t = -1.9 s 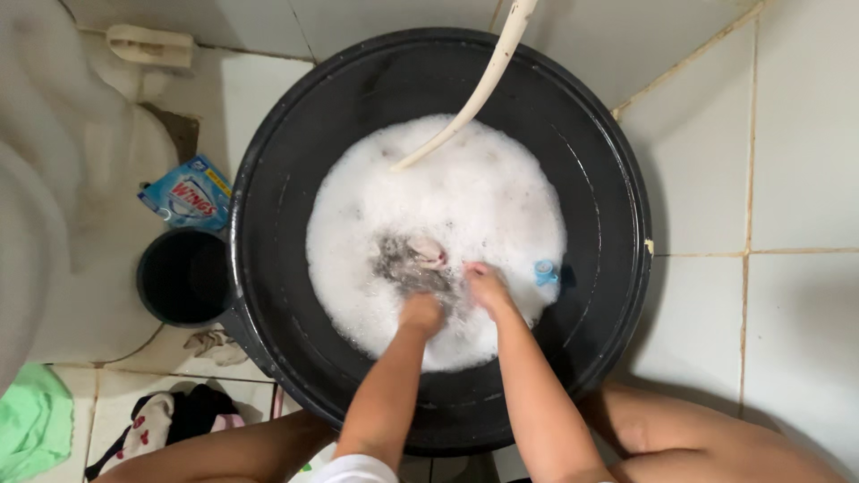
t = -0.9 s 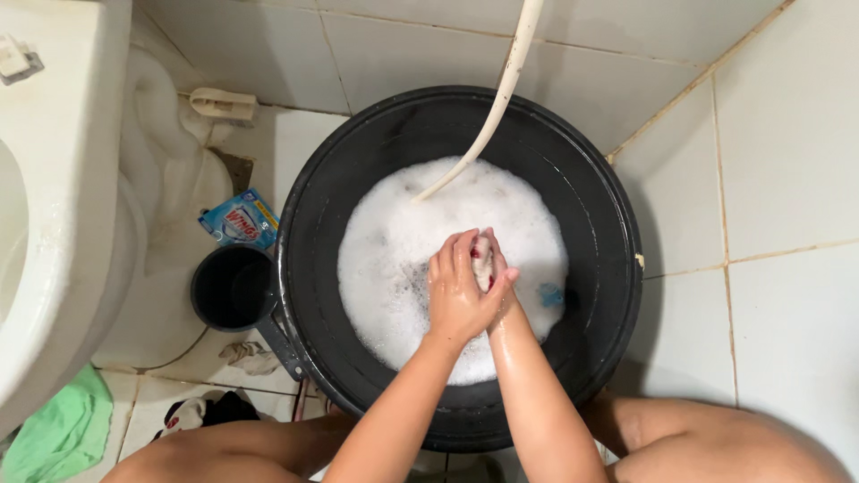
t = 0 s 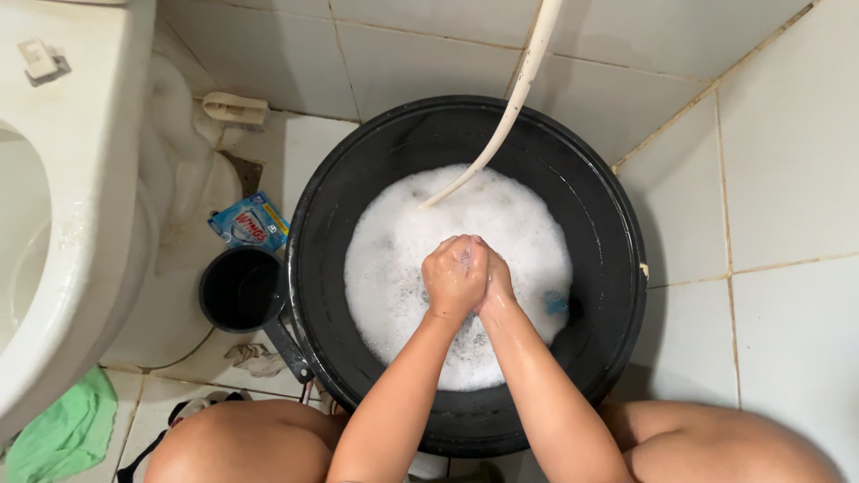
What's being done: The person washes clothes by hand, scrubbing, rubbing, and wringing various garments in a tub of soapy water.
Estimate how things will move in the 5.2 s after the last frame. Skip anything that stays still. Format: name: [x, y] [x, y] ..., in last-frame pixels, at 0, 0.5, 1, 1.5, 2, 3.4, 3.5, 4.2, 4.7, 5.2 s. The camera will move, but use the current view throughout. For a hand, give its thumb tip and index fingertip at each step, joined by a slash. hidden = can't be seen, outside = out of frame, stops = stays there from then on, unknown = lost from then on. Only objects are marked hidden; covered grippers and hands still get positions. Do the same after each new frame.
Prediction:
white sock with red bows: [465, 248] [454, 237] [253, 241] [184, 441] [186, 458] stops
black sock: hidden hidden hidden hidden hidden hidden hidden [448, 321] [437, 306] [403, 282]
plain white sock: hidden hidden hidden hidden hidden hidden hidden [491, 263] [491, 263] [508, 265]
left hand: [477, 241]/[478, 249] [431, 183]/[443, 208] [79, 317]/[46, 282] outside outside/[3, 448] [441, 374]/[436, 369] [438, 338]/[438, 337] [429, 312]/[420, 293] [419, 282]/[430, 296] [396, 309]/[376, 265]
right hand: [481, 241]/[469, 245] [467, 212]/[438, 225] [292, 225]/[287, 228] [121, 413]/[126, 385] [326, 291]/[328, 280] [445, 346]/[466, 349] [455, 315]/[469, 327] [463, 357]/[496, 310] [484, 316]/[488, 308] [507, 284]/[528, 275]

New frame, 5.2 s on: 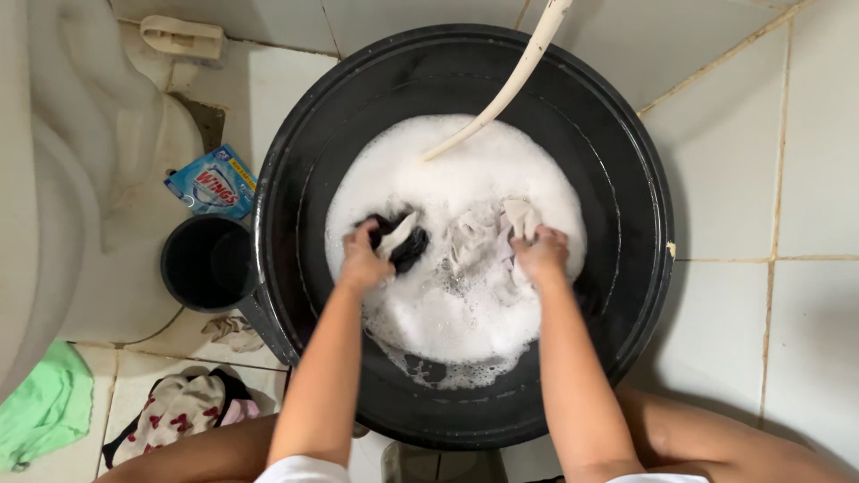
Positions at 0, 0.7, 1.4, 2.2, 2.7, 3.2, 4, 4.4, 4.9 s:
plain white sock: [472, 236] [491, 247] [443, 227] [460, 228] [459, 252] [450, 281] [486, 190] [512, 160] [485, 176]
black sock: [400, 241] [418, 265] stops
plain white sock: [518, 221] hidden hidden [511, 240] stops
left hand: [392, 269]/[369, 219] [429, 269]/[428, 258] [442, 251]/[438, 175] [447, 218]/[454, 198] [453, 209]/[443, 187] [414, 190]/[400, 157] [437, 182]/[434, 171] [462, 189]/[476, 179] [427, 153]/[416, 138]
right hand: [514, 241]/[538, 230] [496, 260]/[497, 255] [447, 244]/[442, 209] [516, 225]/[498, 198] [473, 312]/[467, 256] [433, 320]/[450, 308] [491, 208]/[482, 200] [544, 190]/[523, 169] [507, 175]/[499, 172]

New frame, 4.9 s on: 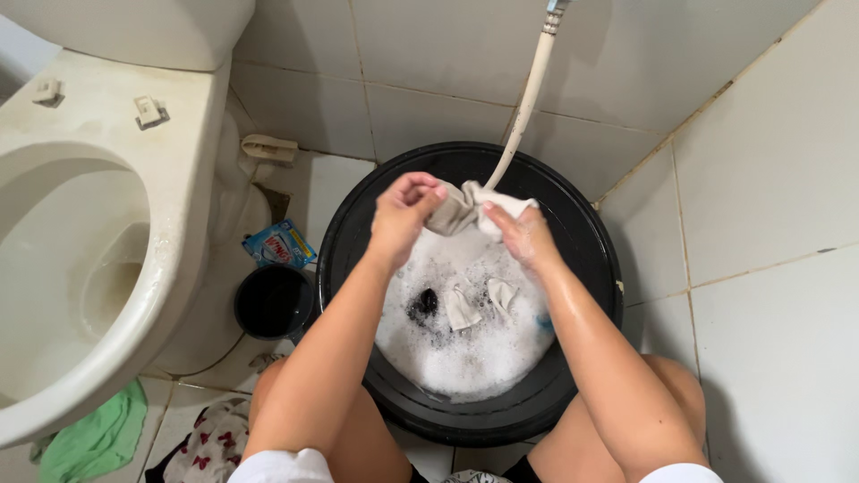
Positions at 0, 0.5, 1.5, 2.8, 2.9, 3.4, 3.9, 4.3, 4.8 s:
plain white sock: [474, 209] [481, 205] [481, 215] [457, 337] [463, 342] [463, 289] [451, 288] [442, 288] [460, 329]
left hand: [440, 190]/[434, 182] [464, 227]/[453, 192] [473, 219]/[462, 213] [447, 341]/[437, 333] [427, 330]/[423, 336] [492, 299]/[481, 280] [465, 268]/[461, 279] [403, 255]/[404, 266] [431, 333]/[425, 329]
right hand: [486, 206]/[482, 208] [484, 208]/[477, 202] [500, 210]/[477, 199] [457, 338]/[480, 337] [476, 341]/[489, 339] [494, 276]/[473, 281] [471, 273]/[463, 274] [481, 265]/[461, 274] [467, 335]/[488, 331]

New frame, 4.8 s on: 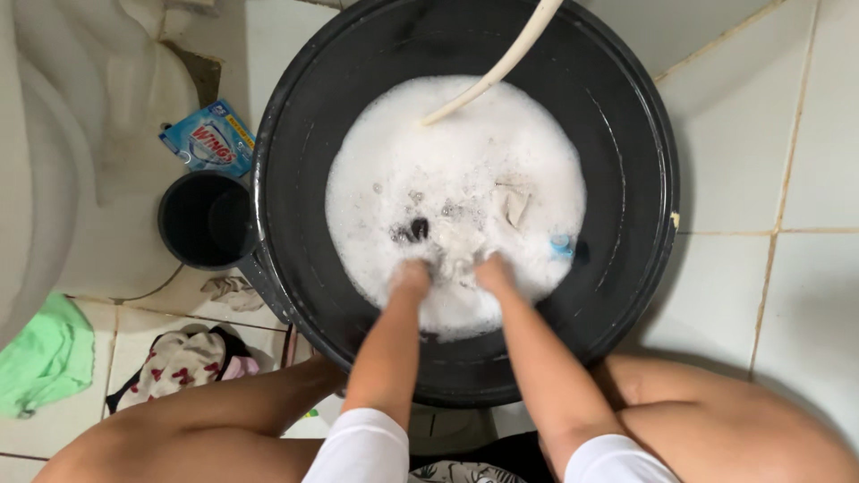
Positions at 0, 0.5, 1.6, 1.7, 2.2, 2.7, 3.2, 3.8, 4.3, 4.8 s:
plain white sock: [455, 262] [466, 211] [418, 200] [418, 201] [437, 204] [458, 216] [466, 220] [461, 217] [459, 212] [458, 207]
left hand: [420, 268]/[413, 261] [396, 163]/[413, 167] [340, 141]/[344, 159] [359, 151]/[346, 159] [366, 173]/[376, 176] [478, 200]/[473, 217] [457, 177]/[451, 202] [473, 204]/[464, 216] [468, 204]/[460, 215] [481, 201]/[462, 215]
right hand: [463, 270]/[488, 263] [500, 220]/[494, 201] [467, 207]/[456, 205] [460, 215]/[464, 209] [506, 184]/[482, 187] [486, 207]/[465, 219] [496, 205]/[476, 221] [491, 200]/[468, 205] [472, 201]/[447, 202] [479, 194]/[453, 199]

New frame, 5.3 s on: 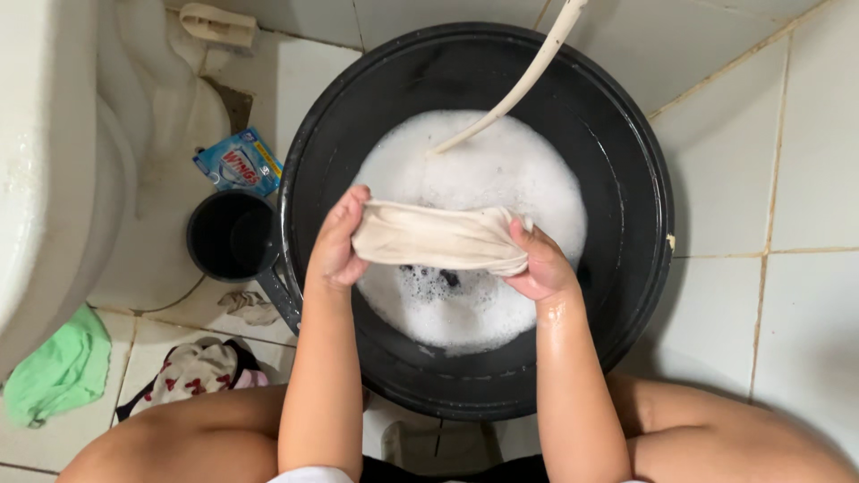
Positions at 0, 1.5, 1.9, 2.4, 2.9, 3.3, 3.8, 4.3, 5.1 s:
plain white sock: [438, 237] [464, 255] [469, 251] [476, 247] [449, 237] [482, 244] [479, 243] [443, 250] [459, 252]
left hand: [351, 201]/[365, 203] [421, 238]/[436, 233] [509, 246]/[497, 253] [478, 229]/[469, 240] [386, 182]/[401, 186] [472, 229]/[472, 237] [508, 249]/[503, 261] [406, 226]/[397, 225] [422, 224]/[448, 227]
right hand: [522, 219]/[484, 219] [516, 245]/[492, 243] [494, 225]/[474, 228] [493, 234]/[469, 238] [482, 229]/[473, 227] [493, 225]/[475, 221] [492, 238]/[465, 232] [482, 244]/[478, 251] [500, 231]/[474, 241]

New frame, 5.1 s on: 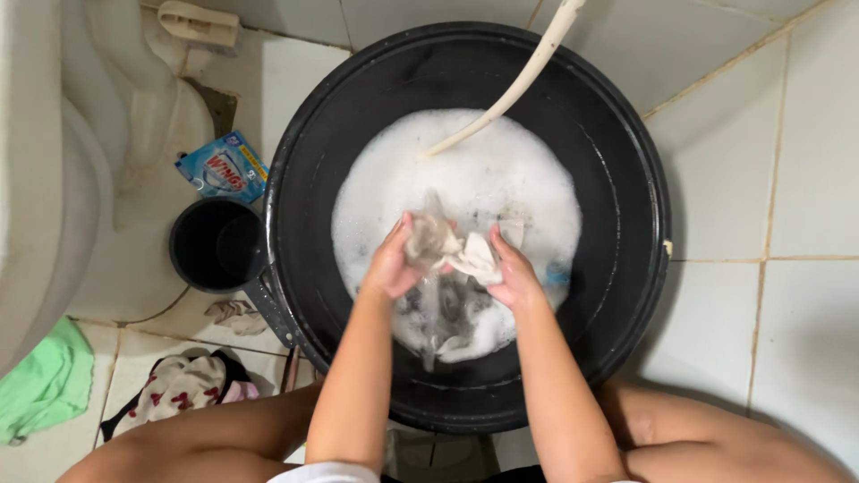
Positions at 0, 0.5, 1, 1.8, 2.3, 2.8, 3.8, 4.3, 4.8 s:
plain white sock: [452, 250] [473, 244] [457, 253] [447, 253] [440, 254] [433, 232] [481, 235] [479, 246] [476, 258]
left hand: [414, 222]/[440, 224] [470, 220]/[454, 231] [434, 187]/[426, 205] [466, 217]/[459, 225] [381, 171]/[381, 200] [384, 227]/[362, 215] [516, 245]/[502, 255] [500, 230]/[488, 238] [461, 204]/[456, 226]
right hand: [493, 227]/[467, 237] [492, 232]/[464, 228] [475, 215]/[439, 221] [475, 228]/[449, 220] [480, 227]/[439, 229] [510, 210]/[485, 211] [500, 231]/[474, 223] [498, 226]/[468, 224] [486, 223]/[464, 232]

